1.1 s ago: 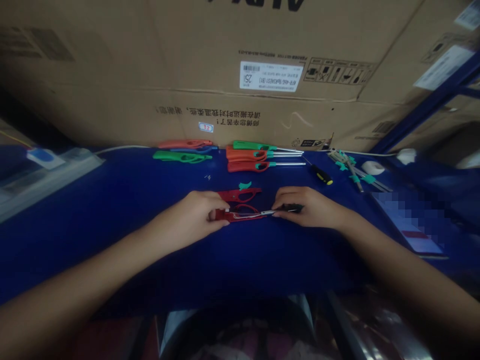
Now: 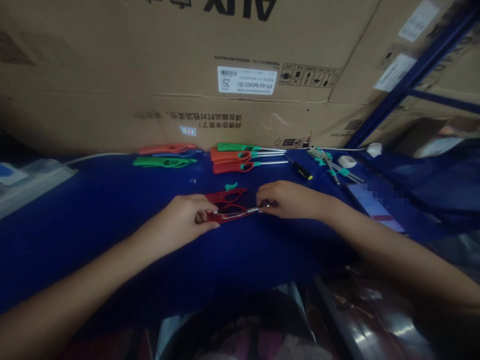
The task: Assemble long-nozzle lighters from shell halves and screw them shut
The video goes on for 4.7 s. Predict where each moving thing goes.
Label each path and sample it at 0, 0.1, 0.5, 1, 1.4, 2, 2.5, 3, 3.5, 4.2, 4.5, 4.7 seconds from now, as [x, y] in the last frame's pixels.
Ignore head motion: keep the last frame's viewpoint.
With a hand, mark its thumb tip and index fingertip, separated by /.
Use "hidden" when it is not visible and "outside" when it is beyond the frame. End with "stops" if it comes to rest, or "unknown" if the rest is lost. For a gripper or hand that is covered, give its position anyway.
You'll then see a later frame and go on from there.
red lighter shell half with metal nozzle: [231, 214] [232, 213] [236, 215] [238, 217] [239, 220] [238, 219] [233, 219] stops
left hand: [219, 223]/[219, 216] [220, 222]/[220, 215] [224, 223]/[225, 217] [226, 227]/[228, 217] [226, 229]/[230, 220] [226, 228]/[230, 217] [223, 227]/[226, 218] [226, 224]/[228, 219] [222, 222]/[227, 218] [223, 213]/[226, 217] stops
right hand: [261, 211]/[262, 212] [258, 211]/[262, 210] [254, 211]/[262, 209] [256, 214]/[260, 209] [255, 219]/[265, 215] [255, 217]/[266, 216] [251, 224]/[241, 220] [247, 223]/[244, 222] [244, 218]/[242, 221] stops

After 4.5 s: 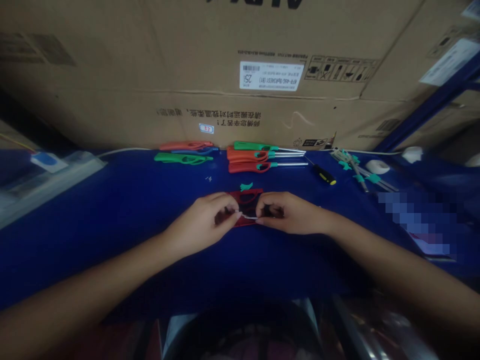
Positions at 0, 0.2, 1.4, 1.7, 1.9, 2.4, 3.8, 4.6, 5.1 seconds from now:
left hand: [239, 214]/[237, 217] [240, 214]/[240, 217] [240, 215]/[241, 218] [240, 217]/[242, 217] [240, 217]/[242, 219] [240, 222]/[243, 221] [237, 218]/[243, 218] [242, 225]/[249, 214] [240, 227]/[248, 214]
right hand: [259, 222]/[259, 221] [258, 223]/[259, 221] [257, 220]/[259, 218] [258, 222]/[256, 220] [257, 221]/[258, 219] [258, 216]/[258, 216] [261, 225]/[255, 227] [257, 219]/[246, 218] [261, 218]/[245, 217]

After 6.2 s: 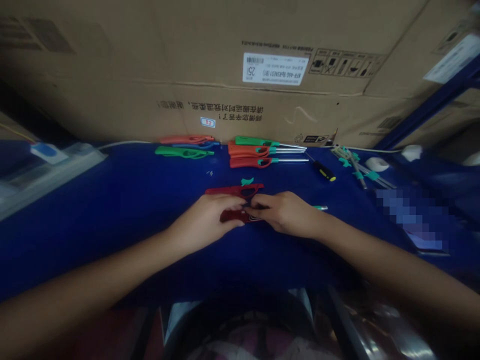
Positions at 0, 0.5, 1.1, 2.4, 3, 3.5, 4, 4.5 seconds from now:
left hand: [241, 221]/[248, 207] [241, 221]/[248, 210] [240, 221]/[249, 209] [240, 223]/[250, 209] [242, 222]/[254, 217] [242, 221]/[257, 218] [241, 223]/[253, 222] [241, 221]/[253, 221]
right hand: [261, 214]/[245, 212] [255, 222]/[248, 219] [254, 221]/[250, 218] [255, 214]/[256, 214] [268, 231]/[257, 221] [269, 217]/[267, 217] [264, 219]/[261, 219] [266, 214]/[262, 218]

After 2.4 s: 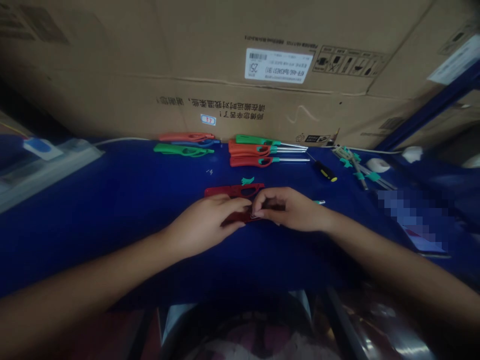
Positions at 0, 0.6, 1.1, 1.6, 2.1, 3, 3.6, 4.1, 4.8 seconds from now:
left hand: [241, 223]/[250, 209] [242, 222]/[255, 218] [242, 221]/[258, 218] [241, 223]/[254, 222] [241, 222]/[254, 222] [243, 222]/[255, 221] [243, 222]/[255, 224] [245, 224]/[258, 224] [247, 224]/[255, 226]
right hand: [256, 214]/[257, 214] [269, 231]/[258, 221] [270, 217]/[268, 217] [265, 219]/[262, 219] [267, 214]/[263, 218] stops

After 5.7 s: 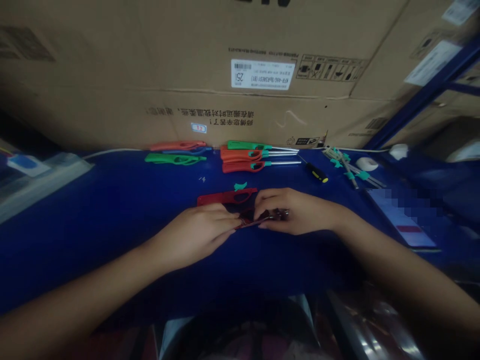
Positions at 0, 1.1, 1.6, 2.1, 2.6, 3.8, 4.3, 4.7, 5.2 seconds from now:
small teal plastic trigger: hidden hidden hidden [265, 197] [268, 197] [252, 216] [249, 217] stops
left hand: [233, 229]/[246, 225] [234, 229]/[245, 221] [233, 228]/[244, 222] [234, 222]/[242, 220] [234, 223]/[241, 219] [234, 230]/[240, 219] [234, 231]/[239, 220] stops
right hand: [264, 226]/[255, 224] [325, 164]/[330, 159] [326, 161]/[322, 157] [271, 190]/[267, 193] [279, 198]/[273, 197] [265, 217]/[263, 220] [264, 216]/[260, 220] [264, 215]/[259, 221] [262, 217]/[257, 222]

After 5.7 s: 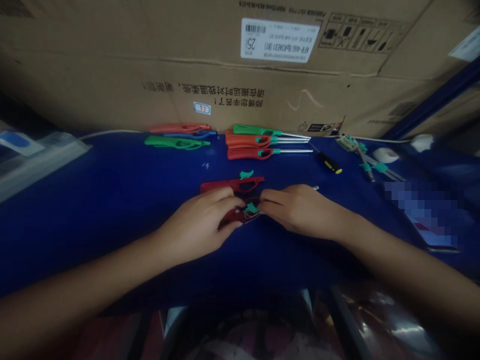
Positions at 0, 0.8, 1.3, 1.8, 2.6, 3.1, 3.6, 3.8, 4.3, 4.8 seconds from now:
left hand: [238, 220]/[243, 208] [238, 221]/[243, 210] [239, 220]/[251, 207] [240, 220]/[251, 208] [237, 220]/[257, 214] [234, 224]/[251, 219] [229, 223]/[254, 219] [230, 225]/[254, 219] [242, 217]/[254, 218] [241, 218]/[257, 215]

